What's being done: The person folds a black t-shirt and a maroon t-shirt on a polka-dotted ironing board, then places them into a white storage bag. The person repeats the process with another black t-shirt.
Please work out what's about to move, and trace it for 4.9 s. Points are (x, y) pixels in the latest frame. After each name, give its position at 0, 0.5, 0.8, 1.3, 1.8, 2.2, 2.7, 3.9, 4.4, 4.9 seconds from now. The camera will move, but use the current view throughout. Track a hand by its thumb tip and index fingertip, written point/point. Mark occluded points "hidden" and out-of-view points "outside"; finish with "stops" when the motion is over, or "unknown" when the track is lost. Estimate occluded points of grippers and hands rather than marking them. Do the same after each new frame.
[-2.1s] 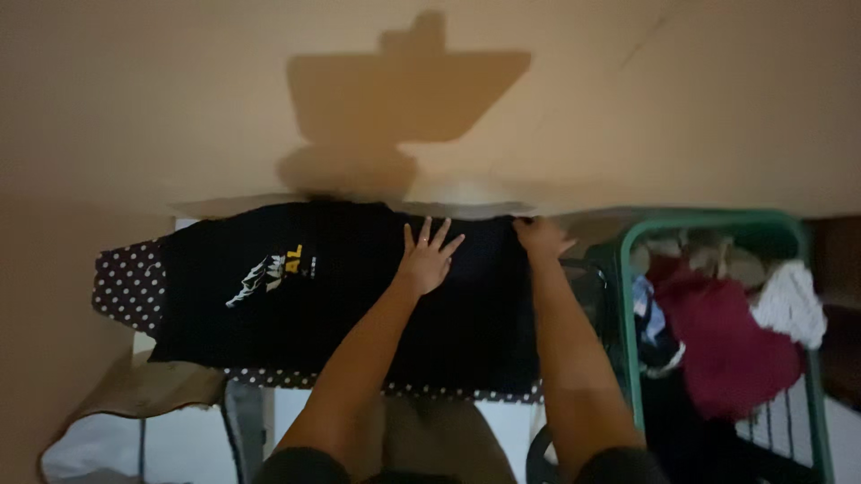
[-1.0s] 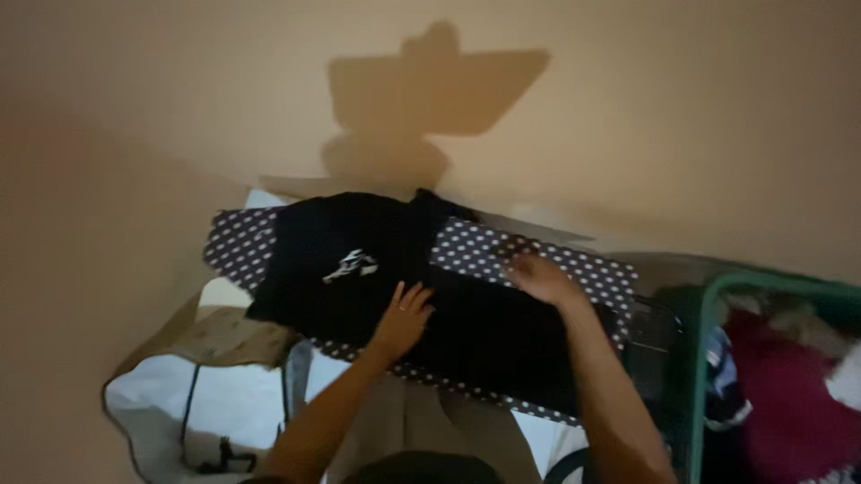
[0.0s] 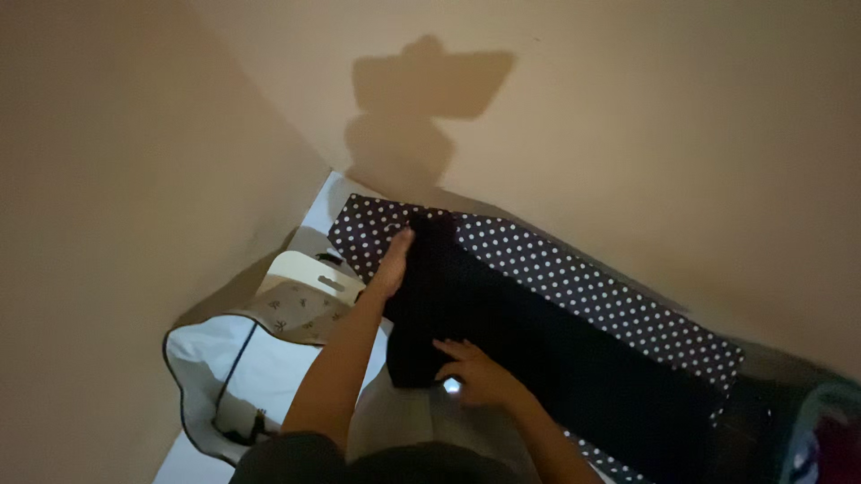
black t-shirt with printed logo: (538, 343) (539, 358) (535, 358) (513, 348) (512, 350) (502, 345) (507, 334) (521, 369) (515, 373) (507, 369)
left hand: (409, 236)/(412, 231) (415, 220)/(422, 207) (473, 276)/(474, 267) (541, 368)/(568, 365) (576, 373)/(592, 357) (593, 330)/(584, 322) (565, 367)/(580, 344) (436, 309)/(421, 308) (426, 309)/(432, 277) (494, 324)/(485, 319)
right hand: (460, 401)/(446, 385) (458, 369)/(457, 324) (532, 379)/(533, 354) (636, 424)/(641, 417) (694, 415)/(697, 414) (702, 380)/(696, 386) (589, 381)/(614, 357) (620, 375)/(622, 380) (631, 478)/(649, 462) (509, 384)/(500, 388)

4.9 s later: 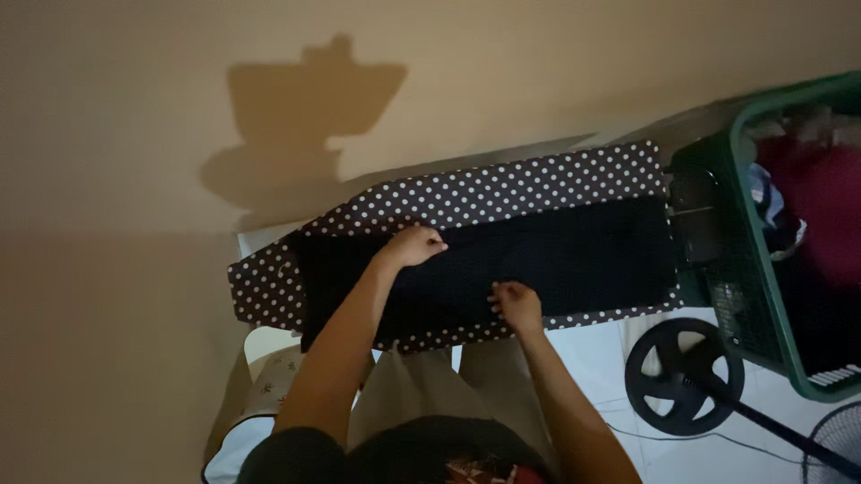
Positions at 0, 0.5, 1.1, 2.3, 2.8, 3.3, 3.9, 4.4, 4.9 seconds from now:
black t-shirt with printed logo: (484, 273) (472, 275) (463, 266) (457, 268) (451, 273) (450, 269) (452, 271) (453, 269) (465, 270)
left hand: (445, 245)/(438, 247) (490, 248)/(488, 240) (480, 231)/(471, 232) (484, 240)/(476, 230) (477, 227)/(470, 223) (454, 303)/(467, 287) (490, 296)/(494, 270) (551, 258)/(524, 232) (546, 256)/(531, 234)
right hand: (495, 284)/(492, 293) (629, 234)/(638, 224) (654, 244)/(667, 243) (638, 237)/(638, 233) (625, 267)/(614, 230) (609, 246)/(613, 234) (554, 267)/(559, 232) (603, 262)/(640, 240) (581, 256)/(576, 253)

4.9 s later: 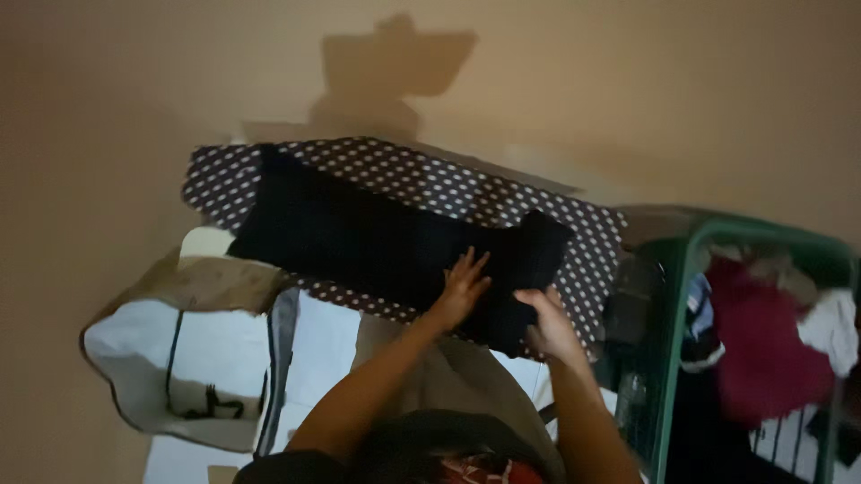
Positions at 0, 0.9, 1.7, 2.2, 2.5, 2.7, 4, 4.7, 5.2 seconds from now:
black t-shirt with printed logo: (410, 255) (337, 238) (320, 251) (322, 249) (331, 243) (329, 243) (339, 240) (350, 252) (333, 256)
left hand: (488, 276)/(485, 252) (287, 210)/(282, 215) (265, 200)/(250, 202) (284, 224)/(280, 195) (305, 236)/(275, 214) (316, 253)/(318, 257) (351, 333)/(336, 326) (300, 214)/(296, 200) (320, 237)/(304, 208)
right hand: (518, 289)/(515, 285) (383, 239)/(397, 210) (362, 254)/(385, 228) (370, 246)/(397, 222) (390, 270)/(429, 257) (376, 279)/(417, 274) (318, 237)/(307, 225) (345, 189)/(331, 181) (325, 227)/(321, 192)

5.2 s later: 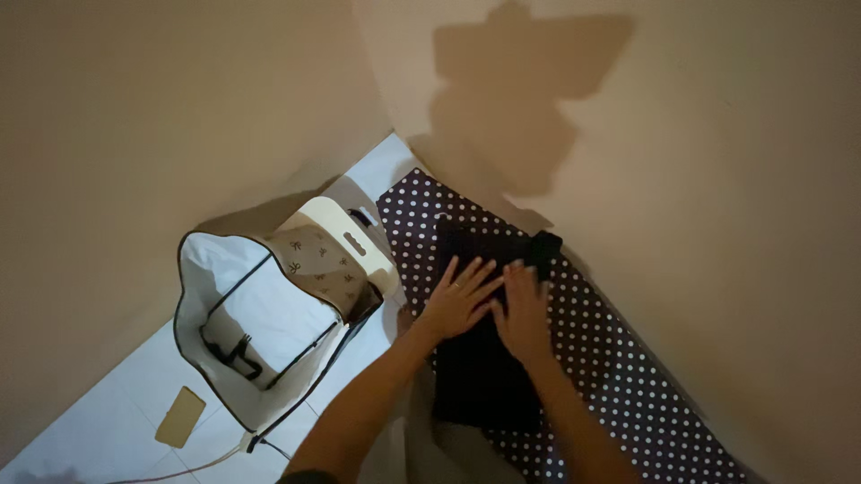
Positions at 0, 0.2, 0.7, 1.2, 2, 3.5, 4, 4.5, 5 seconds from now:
black t-shirt with printed logo: (491, 327) (487, 326) (491, 315) (336, 401) (220, 345) (195, 316) (201, 309) (195, 358) (195, 358)
left hand: (486, 299)/(491, 267) (481, 288)/(479, 249) (456, 362)/(447, 356) (325, 373)/(358, 347) (177, 419)/(205, 388) (241, 342)/(220, 348) (232, 352)/(217, 354) (254, 366)/(244, 360) (348, 422)/(340, 382)
right hand: (499, 296)/(519, 266) (523, 272)/(548, 246) (496, 367)/(508, 361) (380, 426)/(408, 386) (261, 291)/(271, 278) (162, 309)/(159, 295) (189, 331)/(174, 321) (220, 342)/(213, 320) (348, 405)/(352, 377)

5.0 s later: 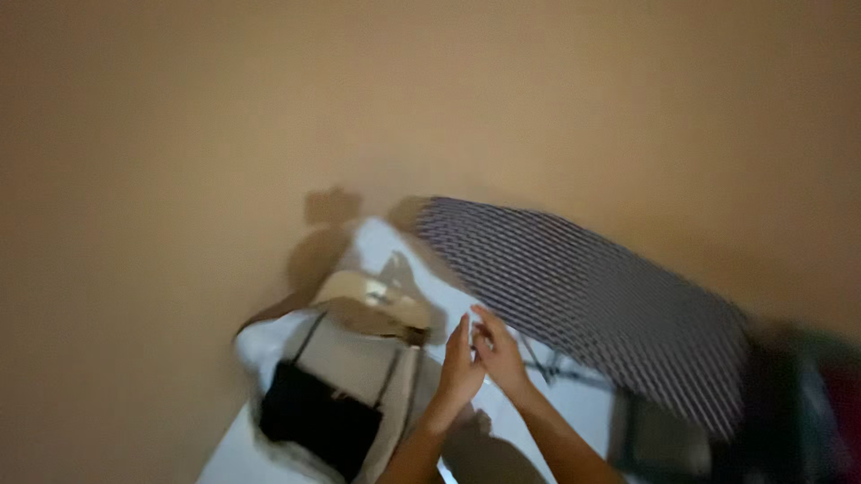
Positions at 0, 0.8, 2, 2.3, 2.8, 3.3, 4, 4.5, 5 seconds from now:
maroon t-shirt: (848, 417) (848, 417) outside outside outside outside outside (807, 141) (748, 148)
left hand: (480, 352)/(464, 316) (705, 461)/(732, 439) outside outside outside outside outside (614, 103)/(604, 115) (566, 105)/(559, 110)
right hand: (478, 337)/(476, 309) (742, 471)/(761, 469) outside outside outside outside outside (841, 17)/outside outside

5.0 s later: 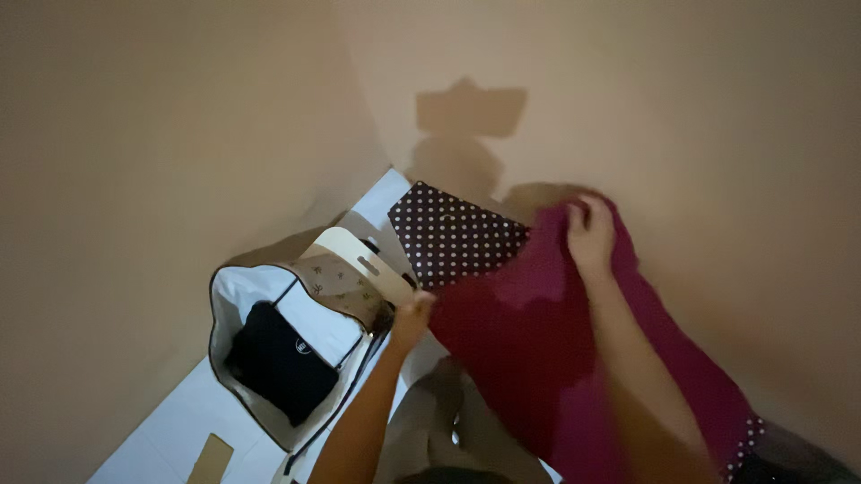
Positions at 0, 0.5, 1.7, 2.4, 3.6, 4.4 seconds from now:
maroon t-shirt: (579, 350) (528, 319) (506, 297) (505, 293) (492, 275) (473, 229)
left hand: (428, 298)/(432, 299) (498, 360)/(509, 350) (562, 414)/(563, 405) (561, 391)/(565, 377) (574, 353)/(567, 337) (451, 272)/(459, 265)
right hand: (571, 205)/(581, 193) (605, 350)/(647, 353) (634, 412)/(635, 414) (639, 416)/(643, 408) (640, 340)/(631, 331) (658, 285)/(675, 267)

